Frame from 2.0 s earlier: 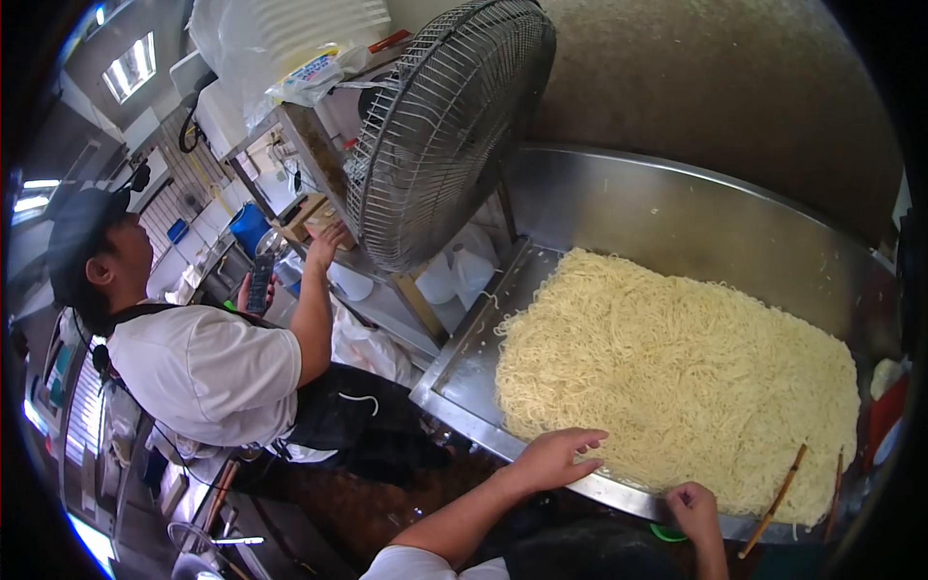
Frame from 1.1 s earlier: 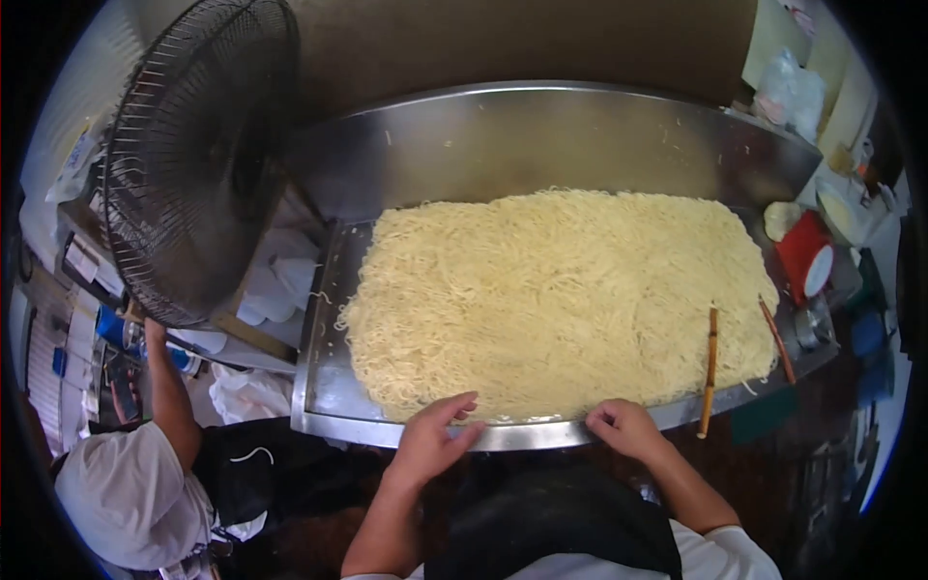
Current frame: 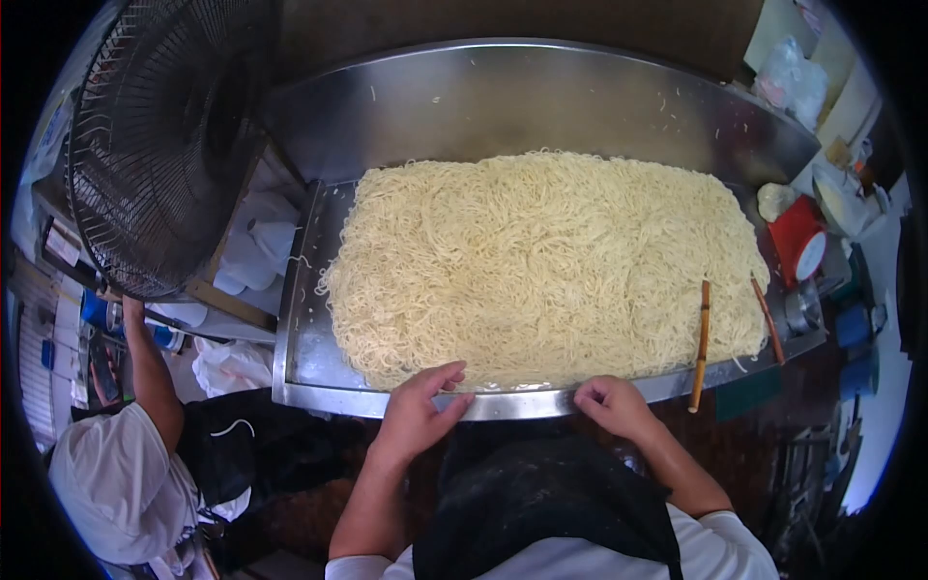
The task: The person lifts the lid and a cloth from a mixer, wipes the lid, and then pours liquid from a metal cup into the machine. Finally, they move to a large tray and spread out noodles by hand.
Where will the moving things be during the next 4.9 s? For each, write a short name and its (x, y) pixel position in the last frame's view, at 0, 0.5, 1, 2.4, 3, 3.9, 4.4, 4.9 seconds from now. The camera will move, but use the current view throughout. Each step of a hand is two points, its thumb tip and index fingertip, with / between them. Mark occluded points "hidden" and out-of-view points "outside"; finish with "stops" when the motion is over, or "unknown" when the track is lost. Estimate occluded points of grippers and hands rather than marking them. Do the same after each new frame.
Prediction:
left hand: (466, 398)/(460, 363) (465, 393)/(459, 381) outside outside (499, 450)/(502, 449) (516, 448)/(526, 432) stops

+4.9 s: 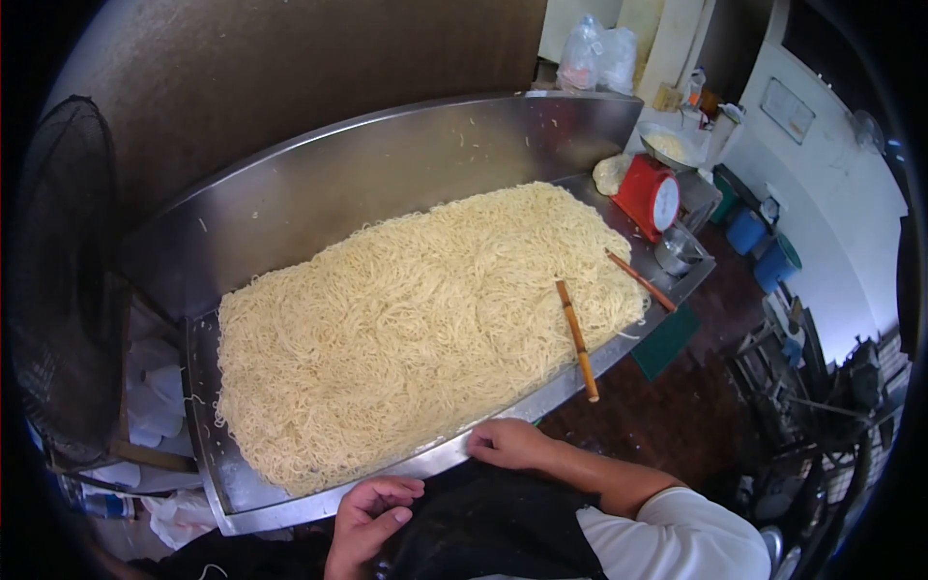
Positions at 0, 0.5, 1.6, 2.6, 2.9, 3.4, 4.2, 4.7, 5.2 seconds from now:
left hand: (408, 511)/(408, 494) (409, 509)/(408, 492) (620, 491)/(617, 480) (628, 548)/(631, 541) (631, 549)/(634, 540) (639, 546)/(637, 537) (642, 551)/(642, 537) (643, 477)/(641, 464) (645, 411)/(639, 401)

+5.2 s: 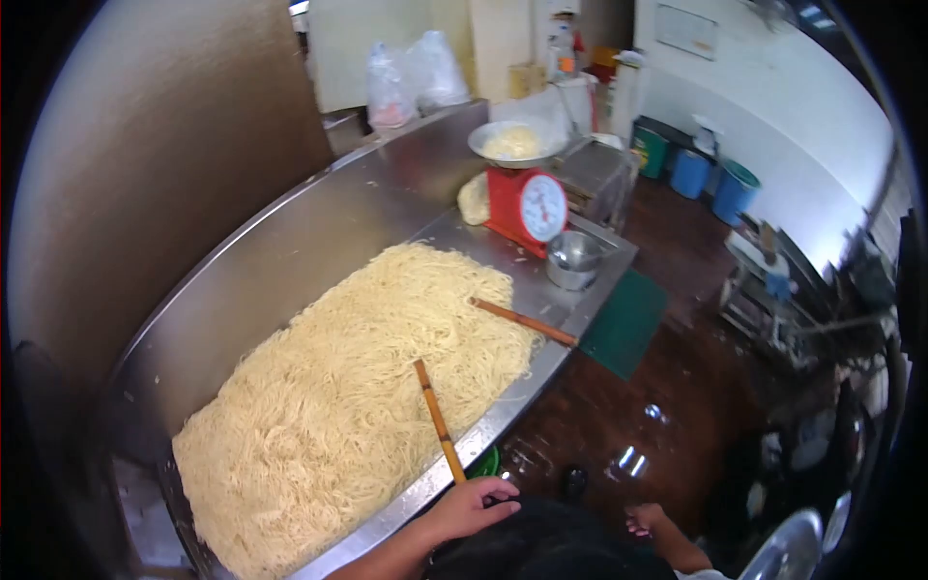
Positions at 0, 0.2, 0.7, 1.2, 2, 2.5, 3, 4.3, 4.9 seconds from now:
left hand: (514, 504)/(514, 489) (553, 463)/(546, 453) (565, 451)/(550, 447) (536, 476)/(516, 473) (550, 471)/(532, 467) (551, 474)/(533, 470) (548, 474)/(530, 471) stops
right hand: (626, 507)/(626, 513) (642, 464)/(640, 469) (624, 364)/(622, 369) (595, 387)/(598, 391) (604, 394)/(606, 400) (601, 392)/(604, 399) (607, 400)/(607, 404) (597, 395)/(597, 401) (600, 396)/(602, 401)

